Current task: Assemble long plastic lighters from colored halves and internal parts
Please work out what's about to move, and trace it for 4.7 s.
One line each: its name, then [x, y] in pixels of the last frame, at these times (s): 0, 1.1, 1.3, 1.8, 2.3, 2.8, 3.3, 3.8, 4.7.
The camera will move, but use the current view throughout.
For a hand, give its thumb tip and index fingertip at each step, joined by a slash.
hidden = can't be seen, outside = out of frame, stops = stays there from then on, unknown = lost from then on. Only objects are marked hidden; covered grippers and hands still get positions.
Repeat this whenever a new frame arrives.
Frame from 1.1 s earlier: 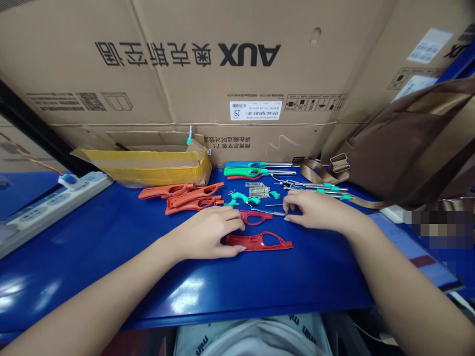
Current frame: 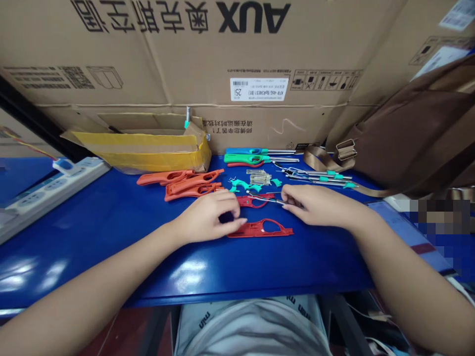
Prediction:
red lighter shell half, inner side up: [259, 229] [239, 220] [240, 220] [242, 218] [241, 218] [242, 219] [244, 220] [245, 221] [249, 222]
metal lighter nozzle tube with wires: [292, 206] [286, 219] [284, 219] [283, 216] [283, 214] [284, 212] [285, 214] [284, 220] [290, 224]
left hand: [245, 221]/[236, 221] [231, 229]/[232, 216] [233, 226]/[233, 217] [233, 225]/[234, 219] [233, 225]/[234, 218] [242, 224]/[245, 209] [246, 230]/[254, 205] [246, 229]/[257, 209] [243, 229]/[261, 215]
right hand: [284, 206]/[287, 207] [283, 222]/[281, 221] [281, 220]/[279, 221] [275, 216]/[275, 218] [273, 218]/[273, 216] [259, 228]/[253, 224] [260, 210]/[264, 211] [267, 195]/[265, 195] [280, 184]/[275, 183]

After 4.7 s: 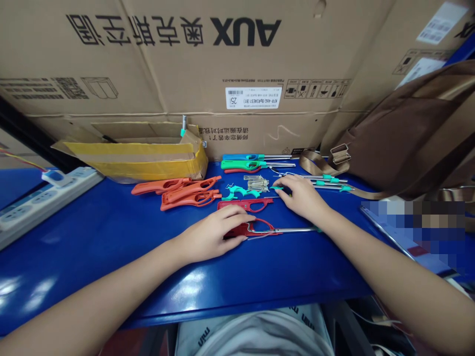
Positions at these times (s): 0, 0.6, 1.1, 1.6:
green plastic trigger piece: [278, 188] [253, 213] [251, 219] [254, 222]
left hand: [243, 236]/[260, 222] [248, 221]/[250, 214] [245, 217]/[244, 223] [250, 226]/[246, 227]
right hand: [278, 189]/[273, 188] [257, 216]/[259, 211] [256, 222]/[253, 219] [253, 229]/[251, 225]

